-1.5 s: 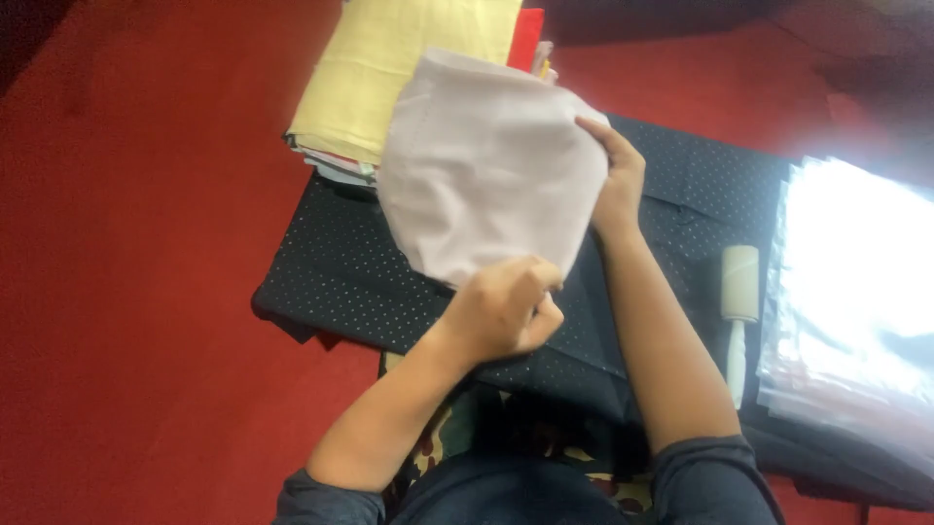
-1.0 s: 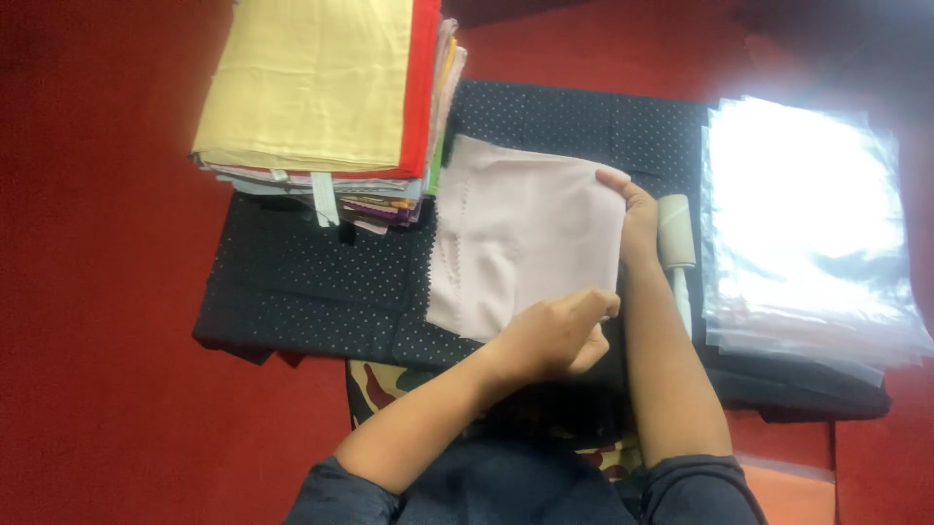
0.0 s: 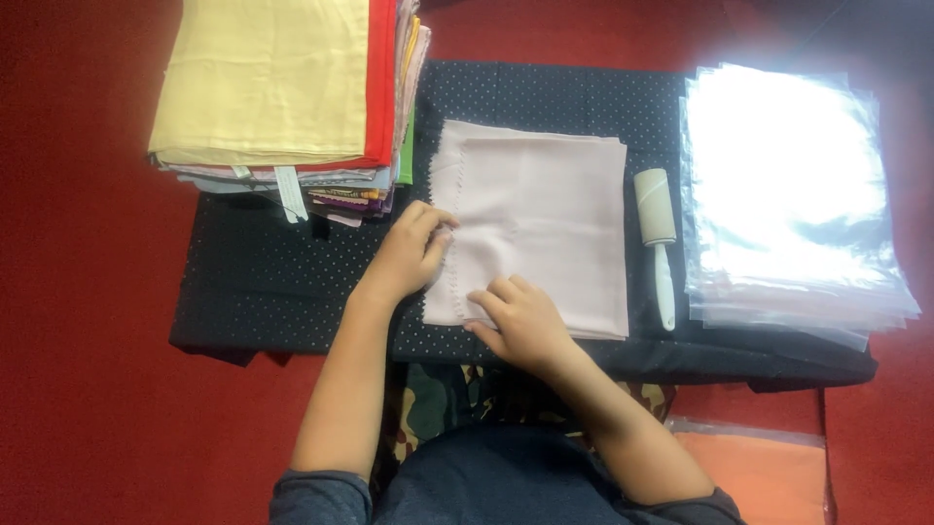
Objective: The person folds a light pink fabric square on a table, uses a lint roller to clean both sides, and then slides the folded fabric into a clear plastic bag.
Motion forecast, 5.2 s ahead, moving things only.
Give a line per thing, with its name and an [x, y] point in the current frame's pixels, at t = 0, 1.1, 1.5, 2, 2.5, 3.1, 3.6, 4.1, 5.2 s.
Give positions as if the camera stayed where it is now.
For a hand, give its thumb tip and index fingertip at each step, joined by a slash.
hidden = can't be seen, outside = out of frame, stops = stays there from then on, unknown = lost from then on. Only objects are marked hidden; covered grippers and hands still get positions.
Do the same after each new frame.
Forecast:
left hand: [447, 234]/[457, 224] [494, 190]/[459, 115] [480, 162]/[485, 93] [473, 176]/[445, 86] [463, 154]/[441, 90] [466, 169]/[429, 82] [591, 160]/[621, 95] [556, 197]/[563, 170] [567, 297]/[590, 257]
right hand: [471, 327]/[471, 300] [474, 296]/[474, 299] [470, 301]/[469, 302] [466, 302]/[456, 293] [499, 300]/[485, 303] [484, 302]/[470, 302] [590, 309]/[573, 302] [607, 319]/[601, 310] [591, 290]/[606, 274]

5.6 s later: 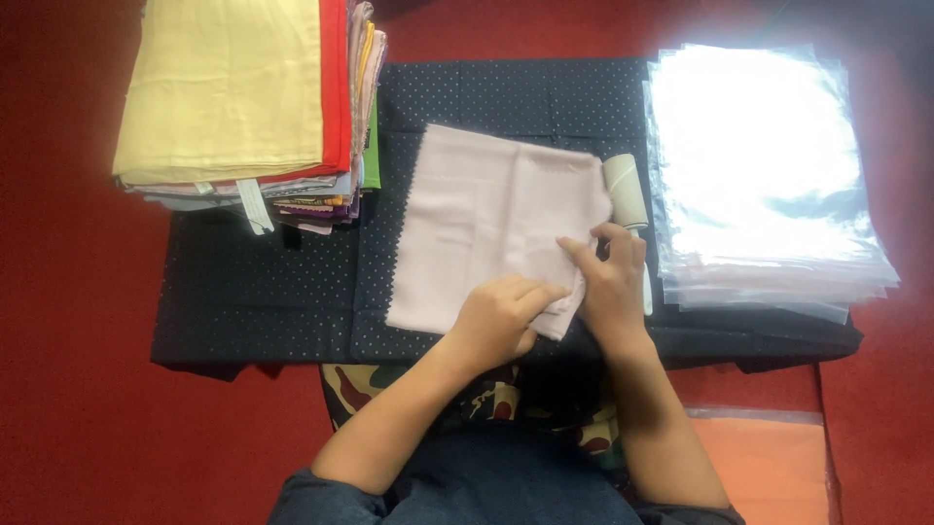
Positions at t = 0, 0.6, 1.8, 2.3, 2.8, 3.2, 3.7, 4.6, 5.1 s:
light pink fabric: [496, 227] [491, 251] [499, 121] [500, 119] [499, 120] [498, 119] [498, 119] [499, 170] [497, 157]
left hand: [538, 309]/[565, 289] [417, 263]/[429, 241] [423, 200]/[434, 181] [425, 197]/[431, 191] [416, 179]/[421, 180] [410, 170]/[416, 172] [409, 165]/[412, 167] [409, 276]/[416, 283] [401, 212]/[413, 215]
right hand: [564, 261]/[565, 244] [573, 270]/[568, 269] [562, 199]/[555, 187] [559, 195]/[557, 186] [565, 166]/[565, 167] [541, 189]/[550, 172] [543, 186]/[550, 175] [569, 294]/[562, 292] [584, 245]/[569, 222]

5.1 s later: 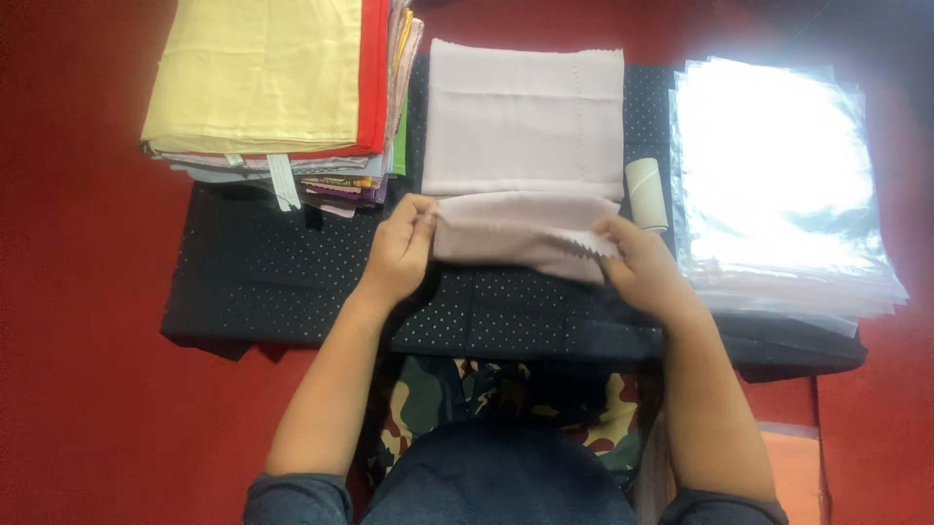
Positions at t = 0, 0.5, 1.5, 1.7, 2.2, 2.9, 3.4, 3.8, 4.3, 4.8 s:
light pink fabric: [524, 168] [523, 198] [525, 190] [523, 196] [522, 193] [522, 186] [520, 158] [521, 152] [520, 131] [524, 125]
left hand: [426, 216]/[437, 220] [443, 294]/[457, 296] [444, 288]/[443, 223] [431, 338]/[459, 282] [439, 297]/[450, 253] [436, 271]/[435, 222] [442, 164]/[441, 123] [439, 102]/[441, 63] [433, 72]/[433, 37] [431, 63]/[436, 22]
right hand: [603, 261]/[589, 237] [601, 324]/[577, 313] [592, 271]/[586, 271] [586, 322]/[582, 332] [589, 280]/[585, 285] [569, 276]/[566, 241] [597, 172]/[594, 144] [594, 115]/[592, 108] [610, 67]/[623, 83] [616, 71]/[614, 56]

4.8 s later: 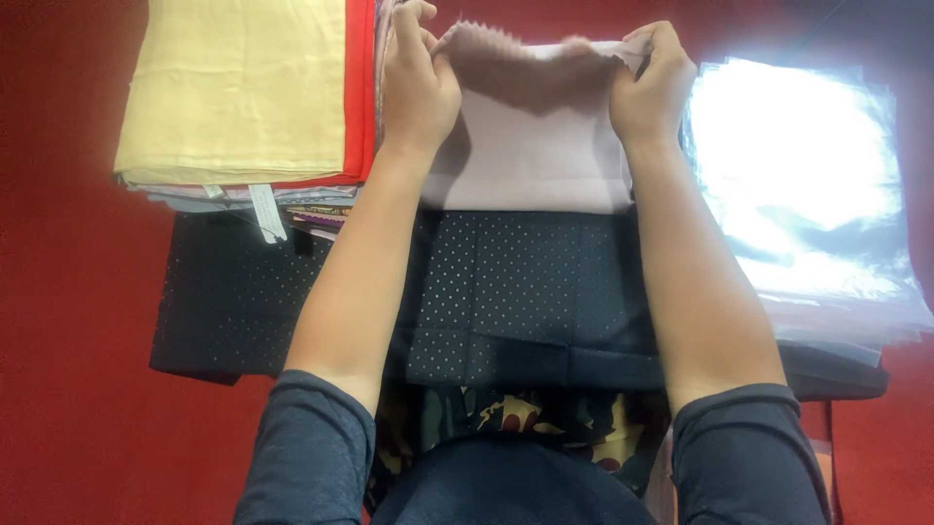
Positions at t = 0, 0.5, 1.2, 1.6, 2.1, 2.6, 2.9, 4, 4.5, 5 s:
light pink fabric: [530, 125] [532, 137] [531, 148] [528, 147] [532, 156] [526, 149] [529, 150] [512, 239] stops
left hand: [428, 61]/[432, 17] [440, 67]/[443, 30] [458, 120]/[434, 53] [457, 116]/[467, 105] [464, 146]/[482, 133] [462, 116]/[475, 109] [453, 121]/[463, 102] [415, 364]/[429, 356] [437, 388]/[438, 369] [444, 371]/[440, 368]
right hand: [629, 65]/[627, 49] [627, 83]/[624, 62] [579, 119]/[611, 78] [579, 122]/[593, 78] [586, 123]/[566, 87] [581, 112]/[572, 105] [594, 114]/[590, 118] [568, 381]/[559, 373] [543, 325]/[542, 300] [523, 177]/[536, 138]

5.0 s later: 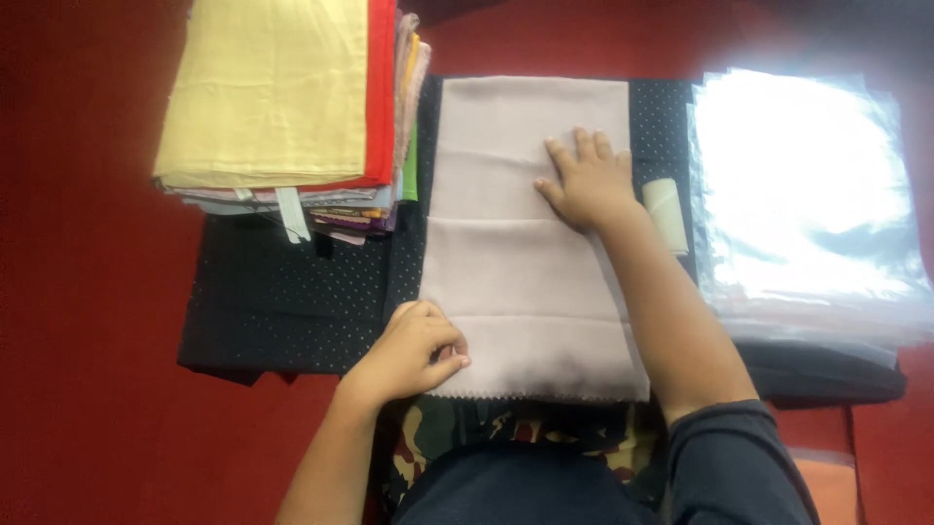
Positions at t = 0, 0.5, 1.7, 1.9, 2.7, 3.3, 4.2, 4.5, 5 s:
light pink fabric: [528, 241] [534, 237] [531, 230] [529, 221] [533, 213] [529, 237] [527, 245] [526, 235] [528, 254]
left hand: [464, 364]/[459, 361] [460, 388]/[457, 369] [442, 291]/[448, 266] [445, 239]/[449, 221] [448, 54]/[455, 40] [464, 322]/[477, 305] [437, 356]/[451, 340] [432, 196]/[441, 186] [430, 395]/[442, 390]
right hand: [539, 180]/[550, 144] [538, 365]/[539, 346] [581, 323]/[583, 308] [614, 265]/[616, 260] [646, 53]/[637, 45] [607, 320]/[595, 324] [605, 385]/[590, 371] [654, 200]/[657, 184] [619, 411]/[586, 405]

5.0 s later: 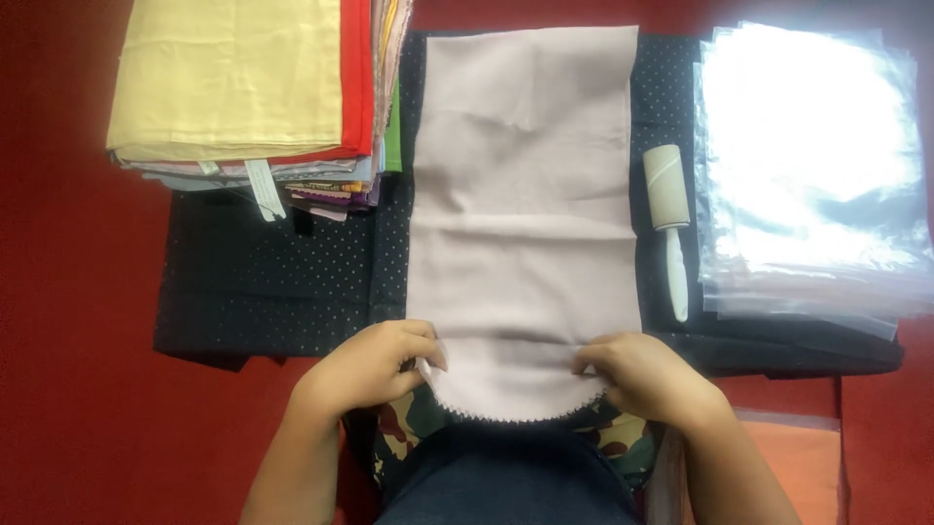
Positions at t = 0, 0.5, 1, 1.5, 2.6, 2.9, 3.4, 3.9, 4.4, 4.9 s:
light pink fabric: [524, 226] [520, 208] [521, 212] [522, 210] [517, 183] [517, 168] stops
left hand: [424, 374]/[437, 368] [431, 376]/[440, 366] [455, 261]/[462, 242] [412, 391]/[384, 409] [427, 291]/[426, 292] [433, 277]/[427, 241] [427, 268]/[433, 246] [449, 297]/[453, 307] [428, 251]/[422, 228] [434, 227]/[429, 173]
right hand: [617, 384]/[583, 379] [564, 386]/[568, 358] [577, 280]/[580, 276] [594, 368]/[614, 385] [620, 276]/[620, 279] [638, 261]/[644, 227] [594, 249]/[617, 212] [546, 271]/[532, 248] [544, 267]/[556, 258] [581, 233]/[597, 234]

